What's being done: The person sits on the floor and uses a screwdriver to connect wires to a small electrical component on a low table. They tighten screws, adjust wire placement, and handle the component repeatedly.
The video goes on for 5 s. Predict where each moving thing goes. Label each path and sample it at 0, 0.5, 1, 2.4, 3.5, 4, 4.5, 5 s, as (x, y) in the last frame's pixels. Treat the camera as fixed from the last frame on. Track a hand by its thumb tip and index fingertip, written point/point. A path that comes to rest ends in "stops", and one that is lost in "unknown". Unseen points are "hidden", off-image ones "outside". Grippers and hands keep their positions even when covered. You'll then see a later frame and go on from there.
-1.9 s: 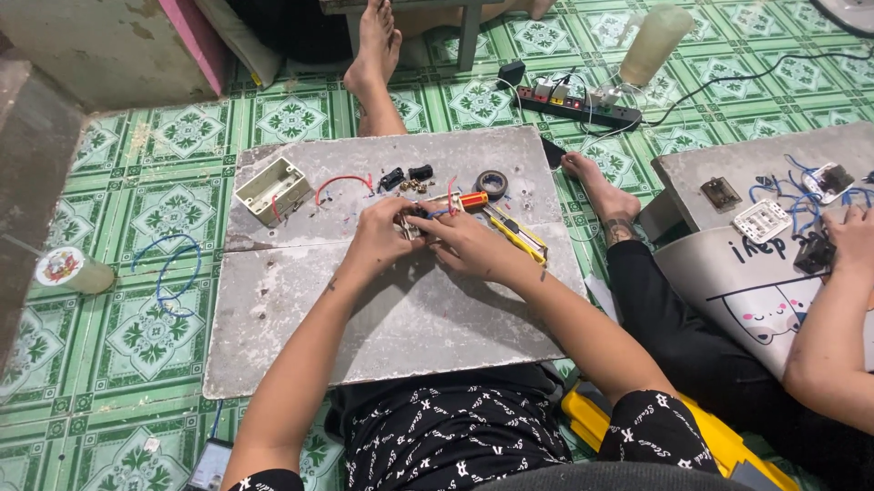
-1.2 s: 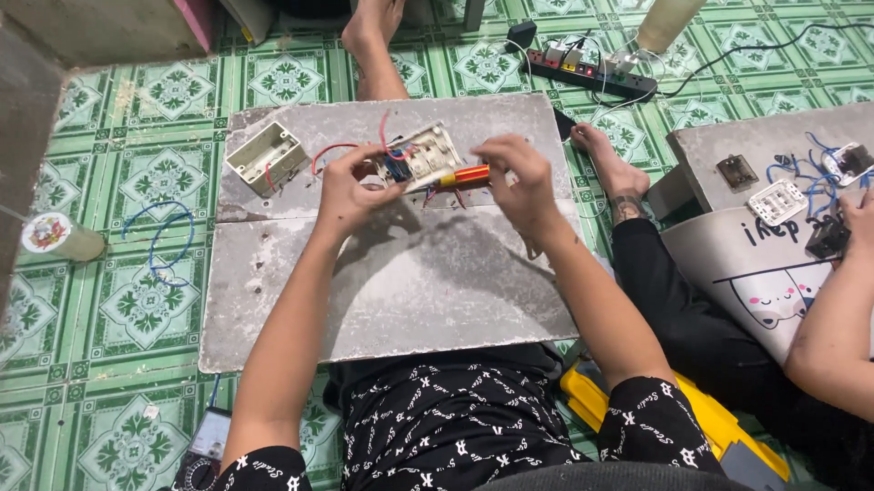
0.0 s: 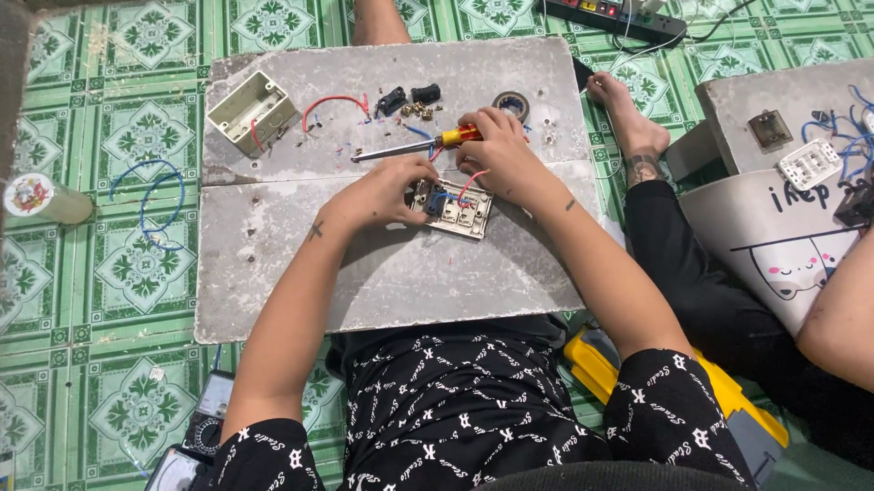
red and yellow screwdriver: (434, 143) (434, 140) (434, 142) (446, 107) (517, 41) (511, 51) (493, 69) (483, 92)
left hand: (423, 221)/(435, 185) (426, 224)/(433, 189) (443, 215)/(443, 174) (350, 112)/(360, 93) (368, 125)/(378, 120) (408, 153)/(413, 133) (390, 156)/(412, 130) (413, 169)/(417, 160)
right hand: (461, 168)/(461, 163) (464, 159)/(461, 144) (478, 150)/(464, 126) (493, 117)/(475, 97) (536, 79)/(543, 39) (520, 84)/(511, 71) (502, 97)/(502, 78) (497, 114)/(503, 97)

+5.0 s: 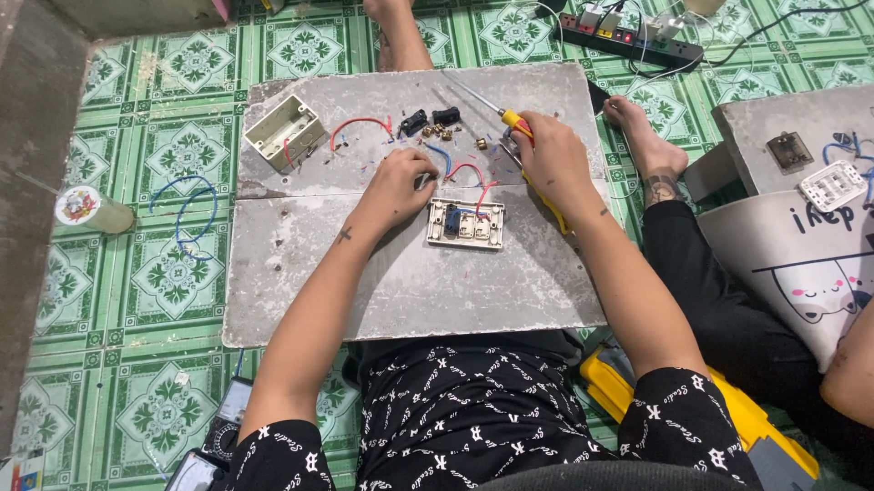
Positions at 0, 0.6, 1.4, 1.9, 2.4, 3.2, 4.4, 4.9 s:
red and yellow screwdriver: (501, 112) (488, 134) stops
left hand: (433, 184)/(437, 176) (437, 177)/(440, 171) (447, 172)/(439, 146) (454, 188)/(446, 143) (448, 242)/(455, 205) (445, 229)/(450, 195) stops
right hand: (514, 134)/(520, 118) (503, 168)/(507, 140) (462, 172)/(459, 159) (466, 172)/(464, 168) (487, 183)/(479, 175) (469, 199)/(464, 191) (465, 205)/(457, 198) (489, 184)/(473, 171)

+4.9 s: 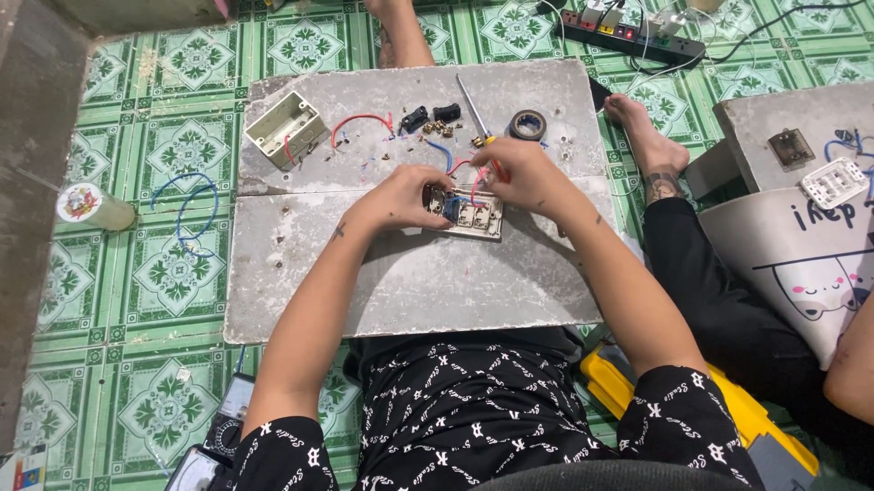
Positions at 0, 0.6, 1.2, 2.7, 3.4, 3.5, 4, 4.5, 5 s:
red and yellow screwdriver: (488, 135) (488, 139) (506, 82) (435, 136) (441, 136) (443, 136) (462, 139) (463, 141) (468, 147)
right hand: (491, 181)/(475, 167) (494, 180)/(501, 148) (508, 87)/(522, 64) (416, 97)/(432, 95) (424, 103)/(410, 77) (440, 98)/(411, 69) (466, 92)/(438, 69) (455, 102)/(437, 58) (458, 115)/(435, 69)

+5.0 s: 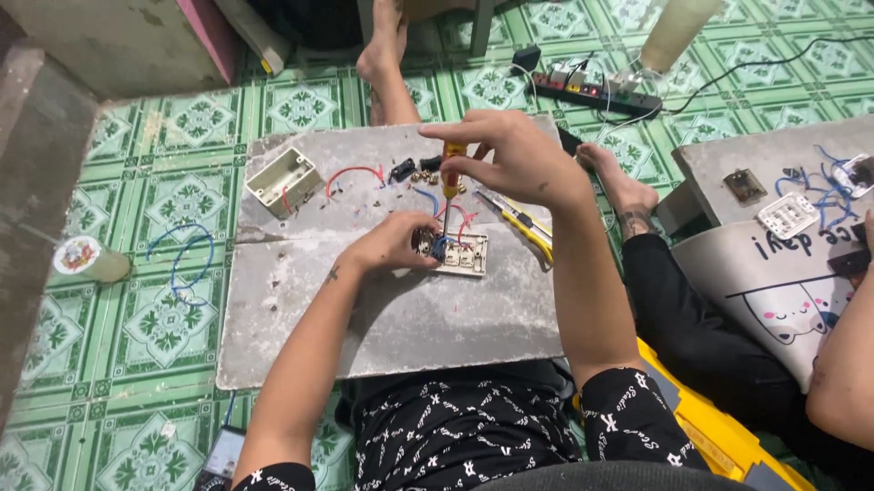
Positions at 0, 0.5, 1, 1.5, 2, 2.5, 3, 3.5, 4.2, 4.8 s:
left hand: (431, 268)/(435, 235) (431, 268)/(435, 234) (431, 269)/(436, 235) (431, 269)/(438, 235) (432, 268)/(440, 232) (435, 238)/(451, 221) (456, 229)/(455, 226) (452, 227)/(449, 225) stops

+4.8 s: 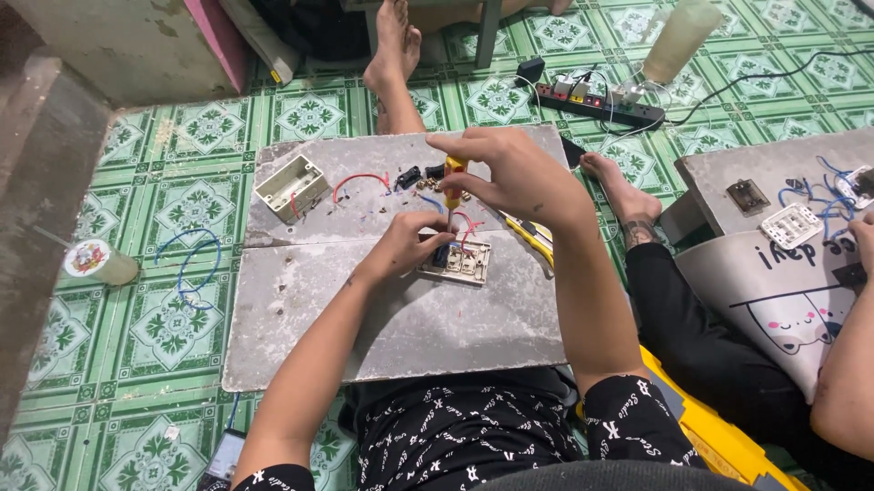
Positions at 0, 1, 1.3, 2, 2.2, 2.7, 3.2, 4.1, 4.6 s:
right hand: (445, 180)/(426, 137) (449, 179)/(433, 154) (452, 183)/(436, 145) (450, 191)/(416, 144) (450, 182)/(432, 150) (452, 190)/(426, 152) (452, 181)/(430, 137) (452, 194)/(427, 155) (451, 189)/(421, 139)

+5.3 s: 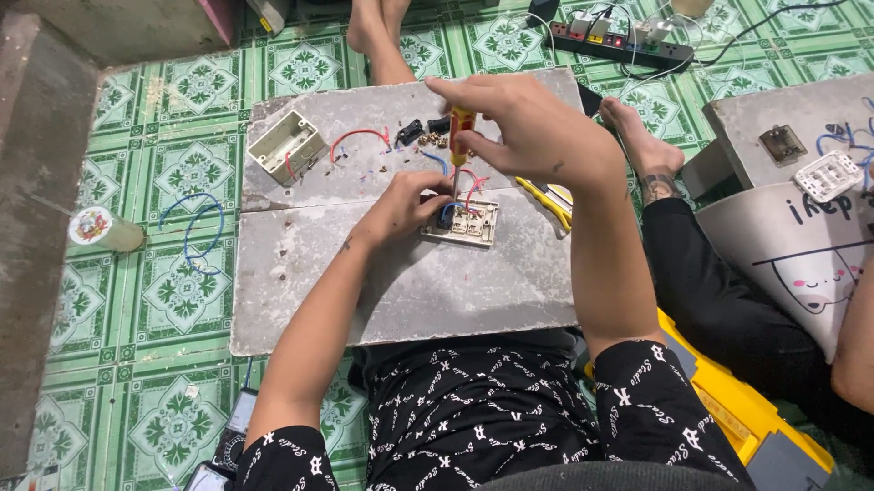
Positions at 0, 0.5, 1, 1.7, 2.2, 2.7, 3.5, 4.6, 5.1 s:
red and yellow screwdriver: (459, 157) (475, 149) (512, 60) (461, 124) (469, 141) (452, 129) stops
right hand: (460, 136)/(423, 84) (461, 126)/(439, 88) (499, 61)/(502, 52) (489, 162)/(487, 146) (486, 186)/(485, 168) (470, 139)/(470, 131) (445, 141)/(447, 132) (433, 143)/(439, 139) (494, 87)/(493, 79)

